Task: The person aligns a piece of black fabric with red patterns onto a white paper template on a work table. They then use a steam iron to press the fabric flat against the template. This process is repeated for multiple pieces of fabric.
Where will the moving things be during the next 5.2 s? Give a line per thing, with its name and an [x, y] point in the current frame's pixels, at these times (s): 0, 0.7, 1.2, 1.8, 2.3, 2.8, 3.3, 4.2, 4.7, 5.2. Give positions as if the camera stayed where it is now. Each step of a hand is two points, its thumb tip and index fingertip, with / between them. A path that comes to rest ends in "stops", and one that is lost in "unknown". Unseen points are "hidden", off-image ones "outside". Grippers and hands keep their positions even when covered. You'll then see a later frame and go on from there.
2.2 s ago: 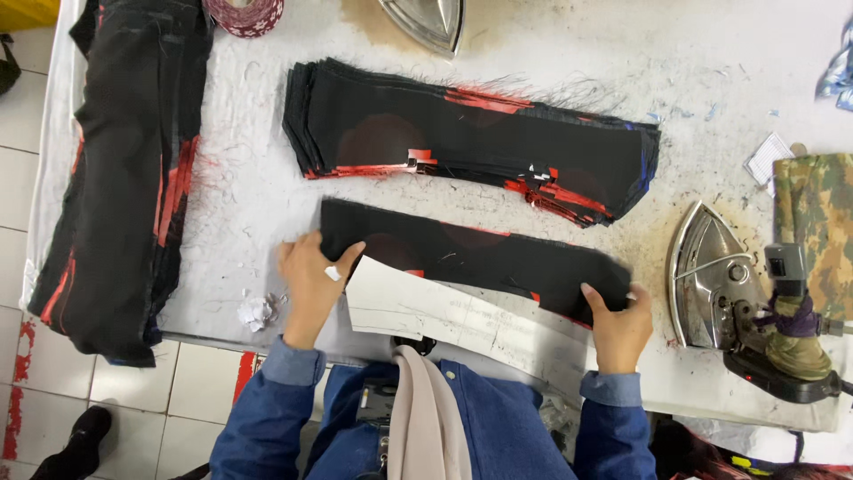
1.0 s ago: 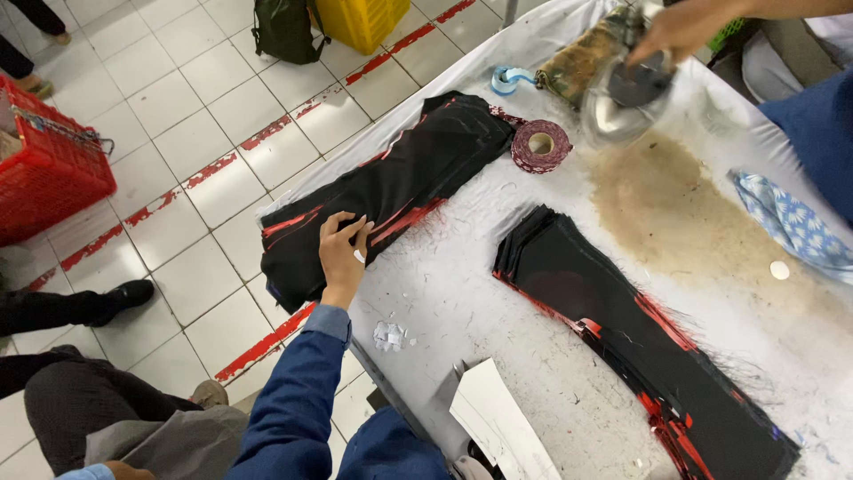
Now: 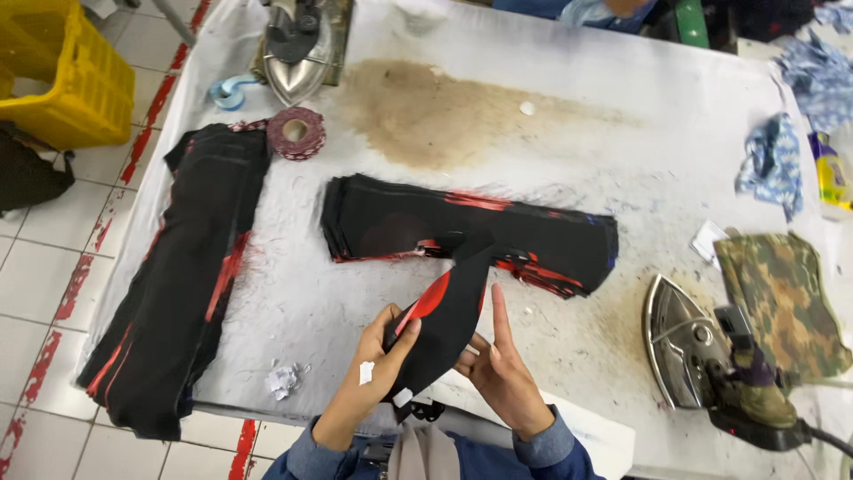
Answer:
black fabric piece with red pattern: [443, 320] [462, 347] [455, 355] [462, 361] [461, 367] [464, 366] [462, 368] [445, 347] [437, 347] [415, 350]
small white sticker: [403, 397] [476, 384] [466, 377] hidden hidden [474, 394] [463, 380] [447, 359] [422, 387] [411, 371]
left hand: [420, 321]/[401, 342] [467, 383]/[470, 351] [459, 395]/[445, 381] [471, 411]/[456, 402] [468, 415]/[451, 414] [469, 410]/[457, 408] [474, 416]/[450, 425] [434, 371]/[427, 353] [412, 391]/[402, 366] [272, 393]/[278, 384]
right hand: [492, 349]/[494, 288] [506, 358]/[511, 326] [472, 401]/[469, 380] [484, 414]/[479, 404] [485, 411]/[485, 420] [490, 410]/[480, 405] [487, 416]/[485, 410] [514, 361]/[512, 360] [432, 382]/[440, 398] [437, 373]/[425, 394]

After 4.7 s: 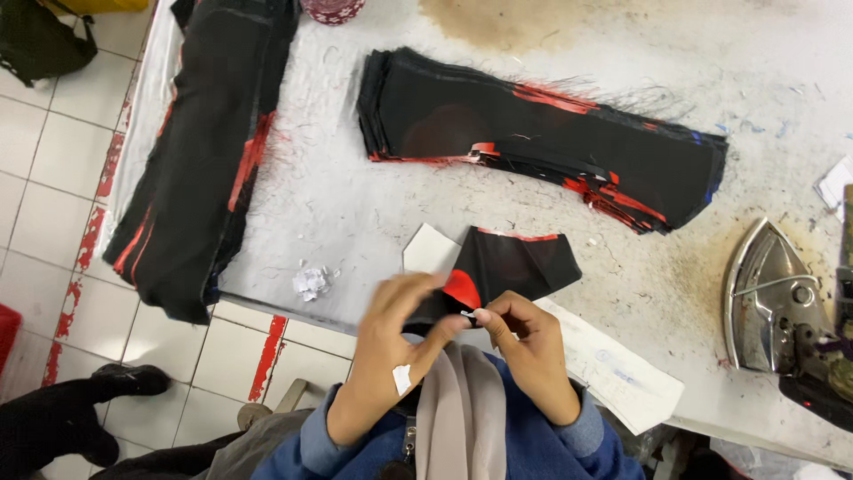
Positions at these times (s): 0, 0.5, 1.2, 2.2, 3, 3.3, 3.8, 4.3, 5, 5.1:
black fabric piece with red pattern: [490, 273] [464, 273] [503, 274] [534, 311] [516, 304] stops
small white sticker: [468, 316] [457, 297] [480, 301] [542, 347] [533, 325] [529, 331] [535, 336] [538, 344] stops
left hand: [459, 322]/[449, 290] [298, 297]/[304, 288] [480, 283]/[471, 265] [525, 352]/[515, 340] [514, 338]/[517, 333] [509, 343]/[517, 338] [511, 347]/[521, 345] [509, 351]/[521, 350] [514, 355]/[531, 354] [521, 356]/[527, 355]
right hand: [479, 311]/[486, 330] [489, 303]/[469, 323] [506, 302]/[502, 302] [540, 348]/[535, 346] [534, 344]/[532, 331] [533, 345]/[531, 342] [536, 350]/[535, 346] [543, 362]/[534, 346] [544, 363]/[541, 355] [544, 365]/[538, 352]

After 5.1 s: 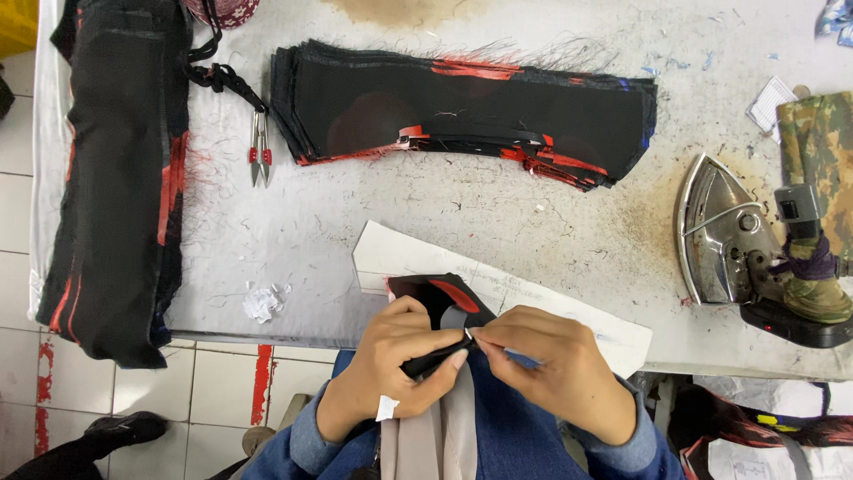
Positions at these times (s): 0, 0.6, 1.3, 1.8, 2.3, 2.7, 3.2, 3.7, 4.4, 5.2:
black fabric piece with red pattern: [440, 299] [448, 298] [454, 299] [456, 292] [443, 272] [428, 276] [428, 276] [421, 286] [511, 301] [477, 225]
white paper template: [507, 291] [507, 291] [507, 291] [507, 291] [507, 291] [507, 291] [507, 291] [507, 291] [505, 328] [496, 319]
small white sticker: [468, 333] [472, 337] [476, 341] [485, 319] [545, 327] [497, 367] [472, 368] [252, 307] hidden hidden
left hand: [458, 344]/[465, 341] [455, 341]/[467, 344] [461, 347]/[472, 344] [470, 333]/[478, 328] [443, 294]/[426, 247] [493, 368]/[490, 358] [463, 361]/[460, 365] [256, 307]/[244, 308] [403, 288]/[390, 287] [337, 234]/[356, 242]
right hand: [480, 349]/[473, 337] [472, 344]/[472, 340] [478, 360]/[477, 339] [497, 314]/[496, 318] [550, 326]/[513, 269] [493, 364]/[479, 258] [498, 351]/[493, 250] [463, 284]/[476, 259] [566, 296]/[567, 284] [636, 281]/[603, 256]

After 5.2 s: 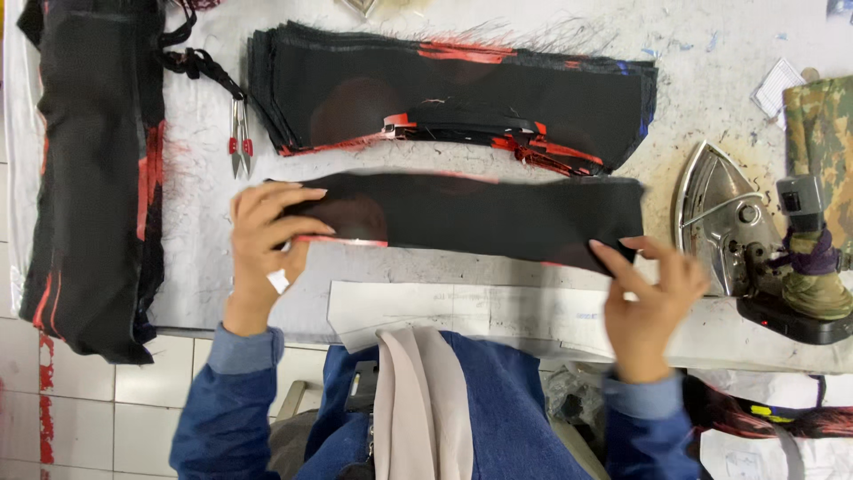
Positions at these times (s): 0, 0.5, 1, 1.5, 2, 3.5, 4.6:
white paper template: [486, 315] [486, 315] [486, 315] [486, 315] [486, 315] [455, 223] [454, 223]
left hand: [313, 227]/[333, 236] [323, 198]/[293, 211] [310, 195]/[305, 197] [302, 197]/[293, 202] [392, 214]/[374, 179] [320, 194]/[303, 212] [324, 197]/[301, 209]
right hand: [628, 274]/[593, 247] [594, 235]/[611, 246] [612, 224]/[620, 241] [606, 215]/[613, 236] [495, 245]/[508, 206] [592, 231]/[601, 248] [548, 268]/[550, 242]

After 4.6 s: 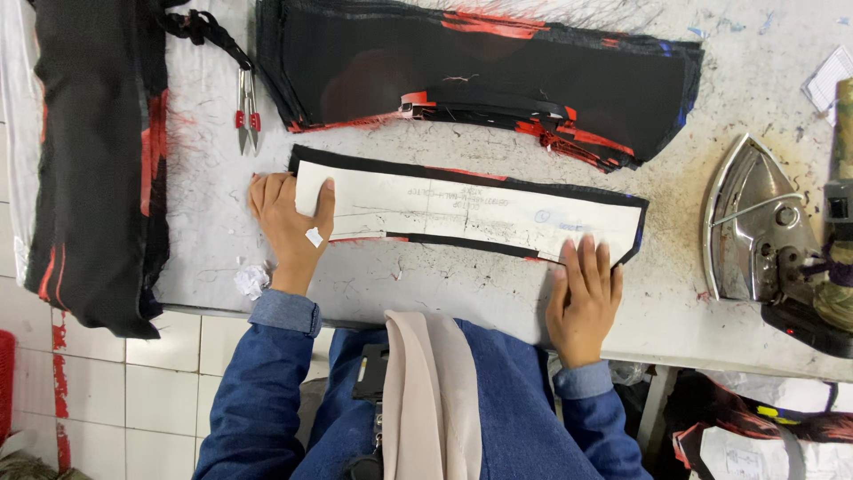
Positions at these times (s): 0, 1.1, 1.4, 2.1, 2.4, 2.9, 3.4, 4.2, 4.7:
red thread snips with black cord: [247, 113] [247, 113] [247, 113] [247, 113] [230, 100] [510, 381] [548, 292] [534, 276] [536, 274]
left hand: [331, 181]/[306, 192] [337, 190]/[313, 179] [336, 228]/[332, 202] [276, 148]/[258, 145] [244, 107]/[230, 104] [520, 372]/[509, 331] [540, 257]/[554, 242] [540, 251]/[548, 242] [538, 249]/[547, 247]
right hand: [564, 266]/[568, 240] [567, 263]/[576, 239] [558, 259]/[573, 239] [580, 268]/[605, 242] [604, 275]/[624, 253] [513, 383]/[491, 372] [569, 288]/[532, 293] [549, 265]/[523, 286] [550, 260]/[525, 283]

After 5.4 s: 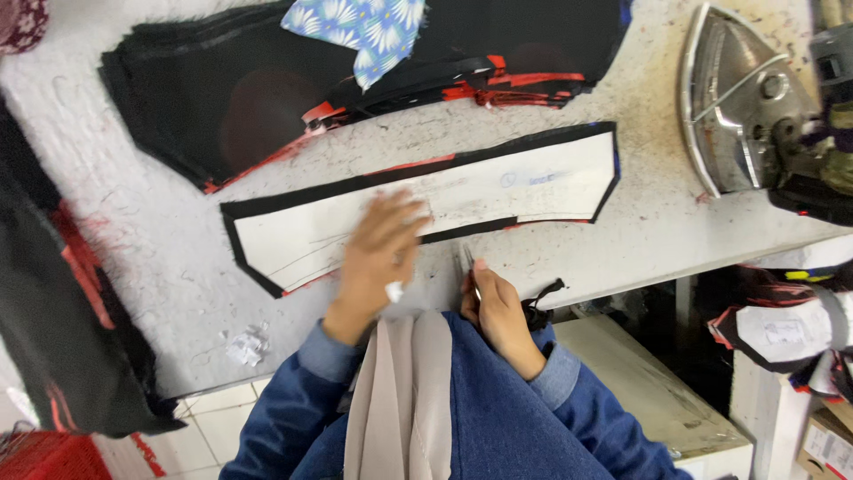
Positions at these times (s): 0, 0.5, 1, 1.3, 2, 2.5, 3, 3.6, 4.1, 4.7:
red thread snips with black cord: [472, 271] [379, 291] [360, 287] [362, 287] [357, 285] [359, 284] [363, 283] [326, 277] [210, 312] [210, 312]
left hand: [415, 232]/[431, 221] [334, 240]/[339, 226] [328, 237]/[335, 224] [328, 236]/[335, 224] [329, 236]/[337, 224] [329, 237]/[336, 223] [330, 237]/[336, 223] [308, 296]/[327, 281] [286, 257]/[249, 247] [487, 225]/[469, 210]
right hand: [479, 259]/[462, 291] [386, 277]/[382, 309] [369, 278]/[362, 310] [370, 272]/[361, 303] [355, 274]/[343, 304] [361, 270]/[354, 299] [359, 266]/[357, 294] [320, 289]/[311, 258] [524, 239]/[518, 227] [555, 188]/[570, 165]

